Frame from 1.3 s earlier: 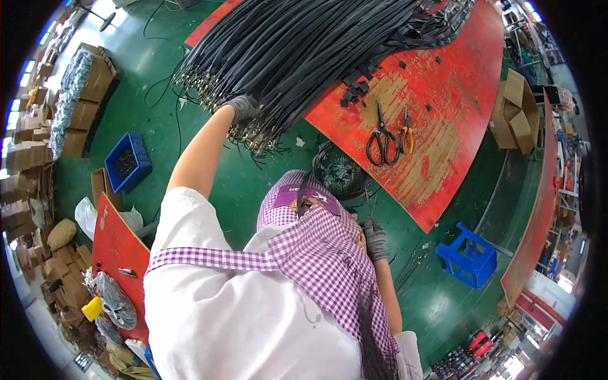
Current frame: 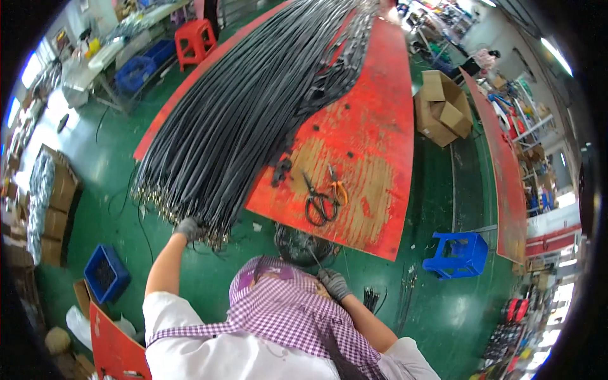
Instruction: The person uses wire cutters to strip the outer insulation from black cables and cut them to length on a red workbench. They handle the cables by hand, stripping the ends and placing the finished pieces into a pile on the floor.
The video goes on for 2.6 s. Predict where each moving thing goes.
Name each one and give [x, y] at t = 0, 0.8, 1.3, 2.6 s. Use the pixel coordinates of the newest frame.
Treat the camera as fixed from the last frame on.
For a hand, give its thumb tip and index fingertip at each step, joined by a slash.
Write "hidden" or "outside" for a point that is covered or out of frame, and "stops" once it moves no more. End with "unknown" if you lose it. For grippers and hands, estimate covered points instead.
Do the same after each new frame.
left hand: [205, 231]/[202, 225] [295, 200]/[296, 202] [291, 194]/[290, 189] [290, 195]/[287, 192]
right hand: [320, 280]/[318, 272] [306, 244]/[311, 237] [344, 165]/[346, 169] [390, 59]/[388, 62]

